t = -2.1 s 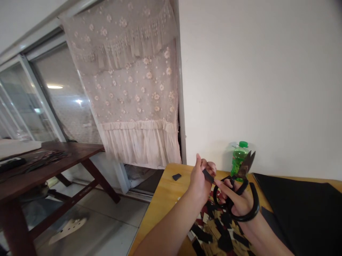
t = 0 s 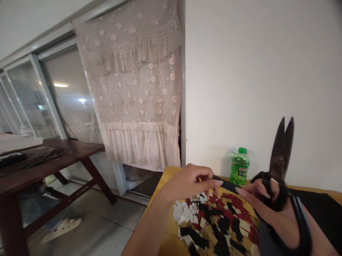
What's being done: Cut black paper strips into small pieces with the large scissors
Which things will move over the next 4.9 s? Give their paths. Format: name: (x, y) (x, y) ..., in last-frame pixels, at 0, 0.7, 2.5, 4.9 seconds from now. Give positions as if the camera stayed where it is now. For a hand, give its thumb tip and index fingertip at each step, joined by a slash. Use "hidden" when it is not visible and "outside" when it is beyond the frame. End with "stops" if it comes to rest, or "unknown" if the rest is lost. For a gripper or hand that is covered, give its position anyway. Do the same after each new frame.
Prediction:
large black-handled scissors: (276, 186) (279, 183) (284, 179) hidden
folded black paper strip: (226, 184) (228, 178) hidden (237, 176)
left hand: (223, 183)/(208, 190) (226, 176)/(220, 174) (195, 173)/(190, 178) (249, 185)/(235, 178)
right hand: (238, 187)/(259, 198) (237, 183)/(261, 194) (251, 172)/(262, 185) unknown

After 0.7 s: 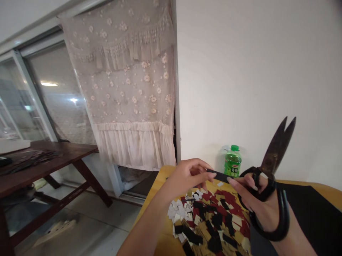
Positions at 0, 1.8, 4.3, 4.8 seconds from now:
large black-handled scissors: (266, 179) (271, 174) hidden hidden
folded black paper strip: (219, 176) hidden (226, 174) (226, 177)
left hand: (216, 175)/(211, 173) (189, 172)/(184, 177) (236, 182)/(225, 176) (224, 191)/(219, 179)
right hand: (228, 181)/(249, 190) (241, 169)/(251, 182) unknown

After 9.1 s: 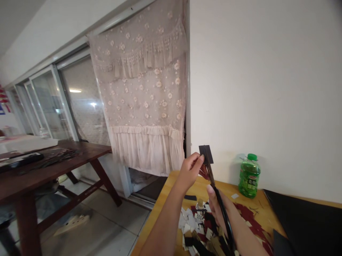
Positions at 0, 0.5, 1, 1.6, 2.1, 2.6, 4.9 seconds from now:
large black-handled scissors: hidden (217, 184) (216, 185) (201, 192) (196, 198) hidden (201, 190)
folded black paper strip: (206, 154) (208, 158) (208, 159) (190, 163) (182, 163) (190, 163) (190, 164)
left hand: (205, 156)/(201, 166) (209, 159)/(204, 168) (209, 159)/(203, 168) (183, 148)/(200, 157) (172, 146)/(190, 163) (178, 147)/(195, 163) (182, 150)/(194, 160)

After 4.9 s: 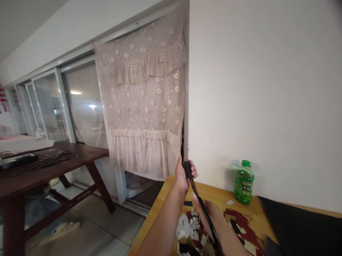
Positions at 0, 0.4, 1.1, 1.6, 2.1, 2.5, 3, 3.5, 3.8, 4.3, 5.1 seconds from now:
folded black paper strip: (187, 169) (188, 169) (189, 170) (189, 170) (191, 171) (192, 171) (192, 171) (194, 172) (194, 171) (194, 175) (192, 179)
left hand: (180, 155)/(191, 165) (181, 156)/(192, 165) (183, 156)/(193, 165) (182, 156)/(192, 165) (184, 156)/(195, 167) (184, 157)/(195, 167) (184, 158)/(195, 168) (186, 158)/(198, 169) (185, 157)/(198, 169) (189, 164)/(197, 171) (189, 169)/(192, 174)
right hand: (190, 193)/(203, 212) (190, 193)/(201, 213) (191, 193)/(201, 213) (191, 192)/(199, 212) (189, 193)/(196, 213) (185, 192)/(188, 205) (192, 196)/(193, 198) unknown

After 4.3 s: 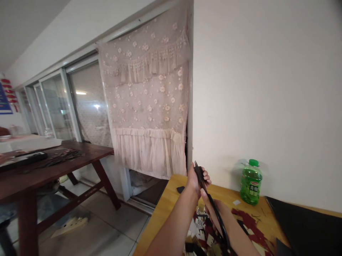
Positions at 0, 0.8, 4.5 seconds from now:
large black-handled scissors: (206, 192) hidden (276, 218)
left hand: (194, 163)/(202, 170) (194, 168)/(197, 173) (228, 189)/(230, 187)

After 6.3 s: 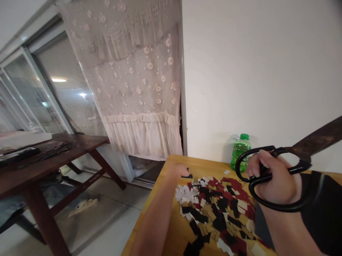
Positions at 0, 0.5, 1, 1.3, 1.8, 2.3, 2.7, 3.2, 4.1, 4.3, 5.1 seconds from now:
large black-handled scissors: (291, 158) (289, 156) (277, 154) (269, 152) (267, 152) (264, 151) (262, 152) (257, 150) (253, 154) stops
small black paper piece: hidden hidden hidden (193, 165) (185, 165) (187, 164) (187, 164) (188, 166) (188, 165) (188, 159) (215, 153)
right hand: (258, 153)/(267, 169) (255, 151)/(264, 169) (249, 151)/(255, 170) (244, 152)/(251, 170) (243, 151)/(249, 170) (241, 151)/(248, 168) (240, 151)/(246, 170) (235, 151)/(242, 170) (232, 150)/(239, 172) (231, 151)/(238, 170) (221, 154)/(235, 162)

